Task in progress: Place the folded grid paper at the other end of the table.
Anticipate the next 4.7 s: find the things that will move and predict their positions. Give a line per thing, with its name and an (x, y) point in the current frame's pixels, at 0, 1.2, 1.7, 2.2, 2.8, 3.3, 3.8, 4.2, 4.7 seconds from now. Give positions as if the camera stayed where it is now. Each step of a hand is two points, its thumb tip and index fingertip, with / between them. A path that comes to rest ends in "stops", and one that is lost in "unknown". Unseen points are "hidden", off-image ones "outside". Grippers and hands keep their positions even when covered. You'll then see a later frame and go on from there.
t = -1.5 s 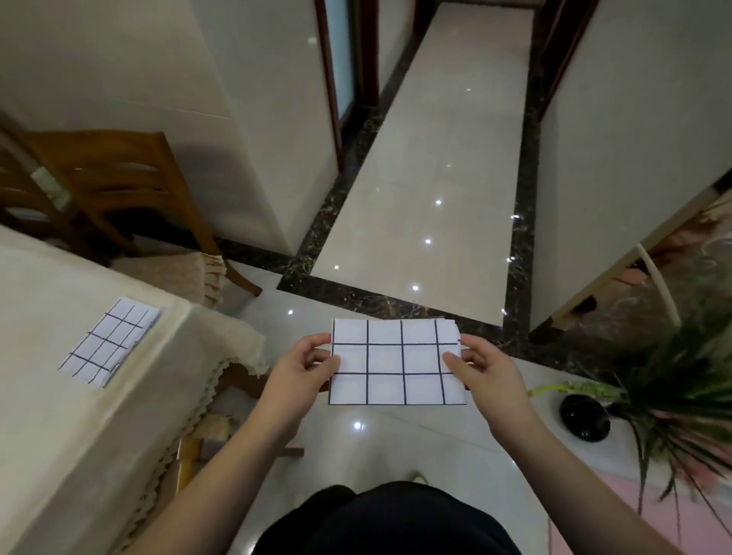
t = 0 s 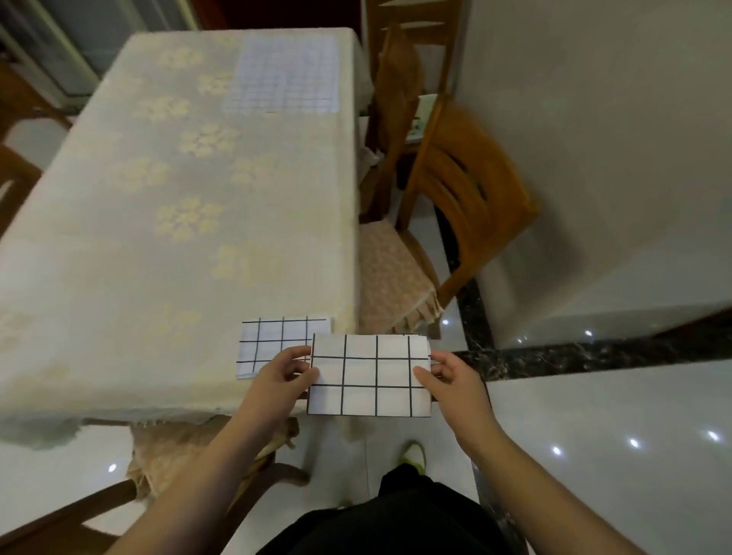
small folded grid paper: (369, 375) (283, 345) stops
left hand: (316, 367)/(314, 349) (239, 338)/(239, 336) (261, 339)/(264, 317) (268, 347)/(255, 318) (259, 334)/(242, 305) (319, 374)/(313, 352) (355, 484)/(323, 444) outside outside
right hand: (416, 370)/(418, 353) (319, 335)/(322, 330) (286, 333)/(287, 315) (290, 348)/(308, 319) (314, 333)/(326, 297) (353, 365)/(361, 334) (407, 481)/(407, 432) outside/(280, 516) outside

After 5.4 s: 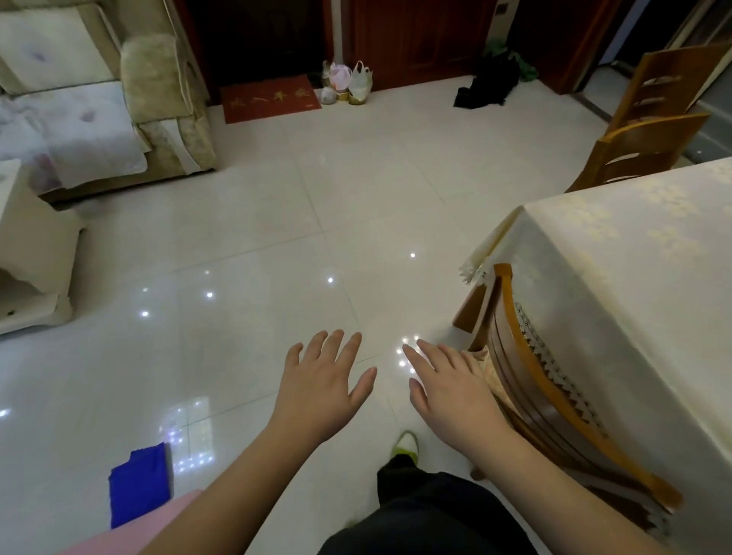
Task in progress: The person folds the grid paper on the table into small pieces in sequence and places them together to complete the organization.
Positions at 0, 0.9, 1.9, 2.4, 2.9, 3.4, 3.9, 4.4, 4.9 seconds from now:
left hand: (369, 367)/(353, 340) (360, 175)/(354, 169) (442, 99)/(437, 103) (466, 72)/(464, 76) (467, 41)/(470, 44) (527, 25)/(527, 33) (570, 8)/(568, 13) outside outside
right hand: (414, 381)/(410, 356) (383, 188)/(388, 191) (461, 107)/(468, 116) (481, 79)/(488, 87) (483, 46)/(491, 55) (541, 40)/(545, 53) (582, 21)/(583, 36) outside/(600, 5) (636, 5)/(634, 21)

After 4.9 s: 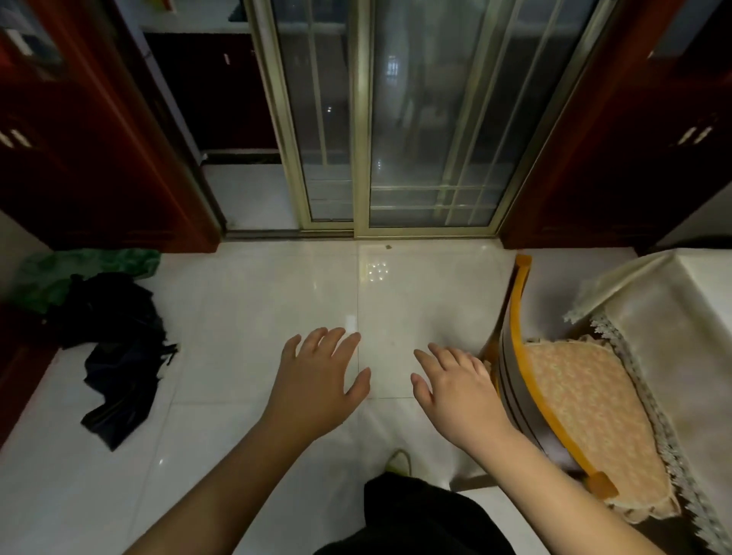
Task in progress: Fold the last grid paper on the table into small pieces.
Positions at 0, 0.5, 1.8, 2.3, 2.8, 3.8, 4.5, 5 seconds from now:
left hand: (371, 370)/(357, 337) (421, 247)/(409, 236) (500, 120)/(506, 127) (566, 114)/(567, 120) (627, 98)/(635, 105) outside outside outside
right hand: (417, 380)/(423, 376) (444, 273)/(447, 280) (514, 147)/(525, 152) (579, 119)/(587, 136) (624, 117)/(629, 138) outside outside outside

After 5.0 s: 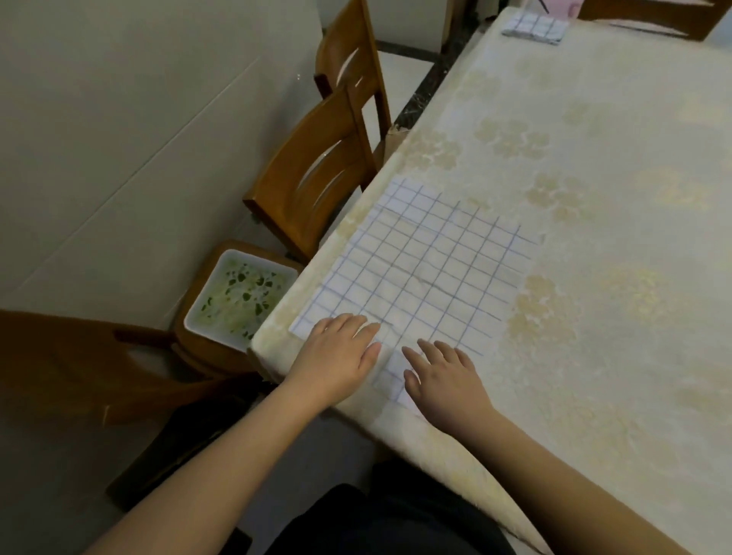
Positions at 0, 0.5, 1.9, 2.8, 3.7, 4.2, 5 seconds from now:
left hand: (377, 341)/(377, 319) (403, 282)/(417, 267) (475, 298)/(481, 287) (485, 254)/(485, 241) (467, 330)/(474, 310) (423, 330)/(422, 287) (400, 377)/(410, 327)
right hand: (409, 370)/(408, 351) (410, 304)/(417, 293) (531, 320)/(544, 300) (542, 272)/(560, 252) (478, 334)/(494, 309) (533, 371)/(568, 350) (492, 417)/(528, 391)

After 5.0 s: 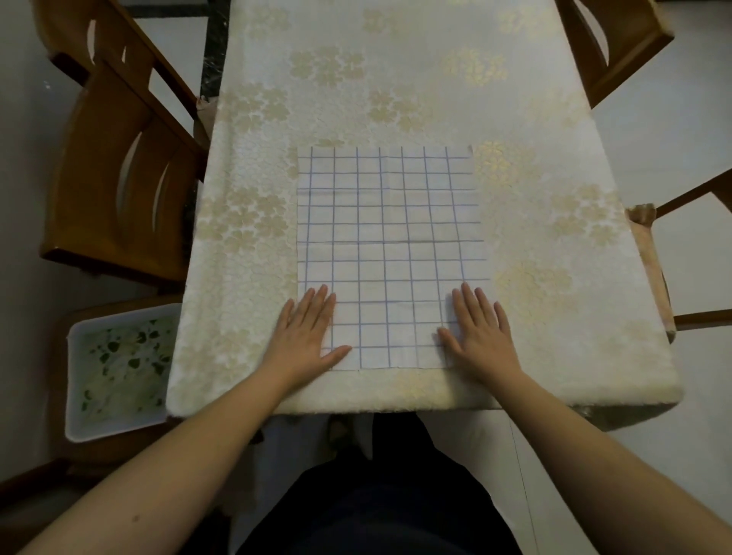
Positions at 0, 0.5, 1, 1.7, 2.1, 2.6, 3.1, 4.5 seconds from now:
large white grid paper sheet: (391, 246) (396, 251) (397, 257) (391, 233) (399, 226) (397, 221) (394, 222) (392, 209)
left hand: (347, 345)/(331, 293) (328, 365)/(331, 357) (348, 387)/(345, 349) (320, 277)/(319, 279) (319, 192)/(321, 192) (341, 164)/(338, 166) (345, 169)/(342, 148) (370, 234)/(366, 213)
right hand: (442, 329)/(457, 290) (431, 367)/(433, 351) (454, 355)/(451, 351) (497, 282)/(496, 278) (495, 208)/(489, 199) (469, 169)/(461, 164) (458, 172)/(455, 163) (386, 231)/(392, 209)

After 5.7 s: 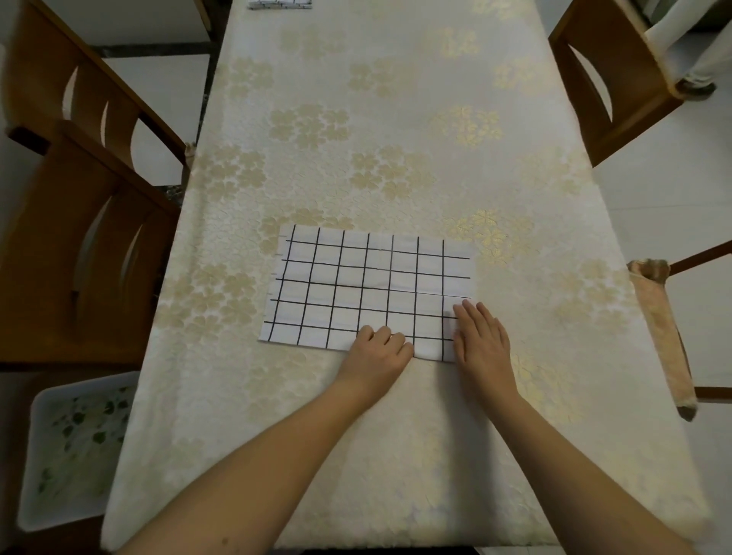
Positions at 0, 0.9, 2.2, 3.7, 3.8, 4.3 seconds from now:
large white grid paper sheet: (368, 292) (332, 378) (295, 413) (316, 354) stops
left hand: (384, 358)/(397, 354) (288, 453)/(304, 432) (229, 453)/(231, 443) (246, 349)/(247, 352) (247, 349)/(247, 351) (246, 351)/(244, 342)
right hand: (458, 331)/(457, 308) (416, 468)/(376, 424) (362, 488)/(362, 468) (375, 341)/(380, 338) (374, 341)/(381, 336) (372, 340)/(388, 324)

